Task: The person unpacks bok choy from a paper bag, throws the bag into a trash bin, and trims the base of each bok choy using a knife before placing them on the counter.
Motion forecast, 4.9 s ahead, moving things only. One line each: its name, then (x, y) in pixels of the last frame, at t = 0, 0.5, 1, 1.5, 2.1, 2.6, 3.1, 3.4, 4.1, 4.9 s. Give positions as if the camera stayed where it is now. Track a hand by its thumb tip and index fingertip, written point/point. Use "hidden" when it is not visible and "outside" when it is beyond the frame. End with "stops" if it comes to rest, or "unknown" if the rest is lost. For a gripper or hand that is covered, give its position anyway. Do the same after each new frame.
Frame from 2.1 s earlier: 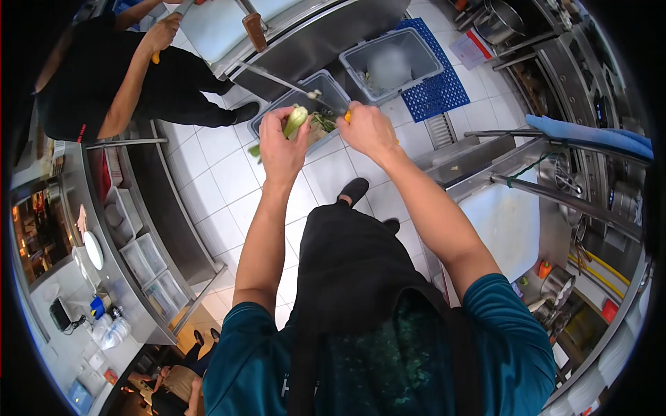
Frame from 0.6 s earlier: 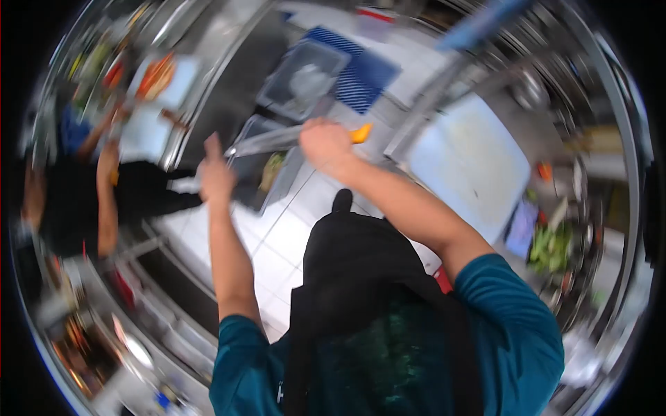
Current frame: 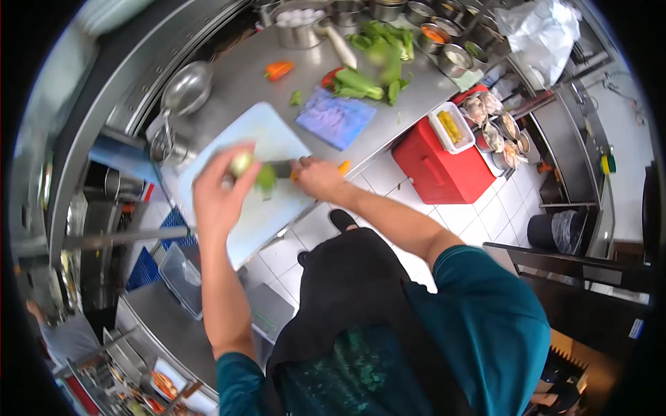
yellow-handled knife: (291, 170) (301, 180) (301, 180) (301, 180) (301, 180) (284, 171) (284, 220) (285, 237) (275, 242) (309, 188)
head of bok choy: (253, 171) (394, 30) hidden hidden hidden hidden hidden hidden hidden hidden
head of bok choy: (357, 84) (357, 84) (357, 84) (357, 84) (357, 70) (209, 185) (215, 205) (216, 205) (214, 205) (227, 169)
loose bok choy stalks: (393, 81) (393, 81) (391, 83) (415, 29) hidden hidden hidden hidden hidden hidden
left hand: (255, 168)/(250, 147) (400, 33)/(412, 28) (389, 73)/(379, 76) (400, 24)/(397, 30) (346, 56)/(350, 46) (228, 195)/(214, 186) (237, 226)/(229, 218) (237, 224)/(230, 217) (236, 224)/(228, 216) (227, 179)/(230, 160)
right hand: (298, 177)/(298, 167) (386, 119)/(388, 114) (398, 75)/(407, 72) (424, 35)/(420, 25) (396, 97)/(390, 88) (303, 179)/(297, 160) (300, 241)/(306, 231) (304, 259)/(306, 248) (291, 257)/(296, 248) (327, 201)/(332, 186)

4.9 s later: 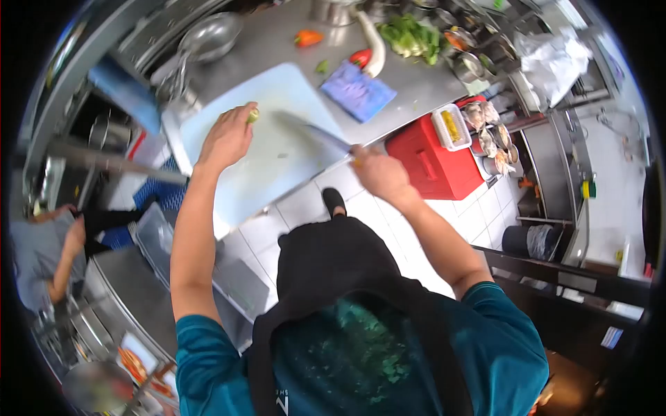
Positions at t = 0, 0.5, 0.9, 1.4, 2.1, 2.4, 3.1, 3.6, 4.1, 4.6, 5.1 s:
yellow-handled knife: (338, 146) (300, 119) (300, 119) (300, 119) (300, 119) (300, 119) (300, 119) (300, 119) (300, 119) (300, 119) (264, 139)
blue-purple cloth: (358, 90) (358, 90) (358, 90) (358, 90) (358, 90) (358, 90) (358, 90) (358, 90) (358, 90) (345, 94) (310, 82)
head of bok choy: (250, 114) (435, 15) hidden hidden hidden hidden hidden hidden hidden hidden hidden
bunch of bok choy: (412, 38) (412, 38) (414, 39) (404, 38) (424, 53) (434, 54) stops
small green leaf scrap: (323, 67) (323, 67) (323, 67) (323, 67) (323, 67) (323, 67) (315, 61) (220, 216) (186, 318) hidden hidden
left hand: (250, 124)/(258, 105) (424, 29)/(437, 27) (403, 28)/(399, 28) (419, 32)/(398, 44) (436, 54)/(411, 54) (445, 67)/(426, 61) (319, 64)/(319, 59) (307, 159)/(301, 150) (194, 304)/(185, 311) (308, 160)/(315, 165) (274, 155)/(275, 162)
right hand: (354, 162)/(359, 149) (372, 100)/(372, 97) (435, 59)/(442, 57) (428, 39)/(430, 38) (441, 51)/(443, 56) (450, 57)/(455, 58) (391, 96)/(393, 86) (410, 102)/(417, 106) (246, 218)/(231, 213) (340, 96)/(346, 87) (316, 88)/(316, 80)

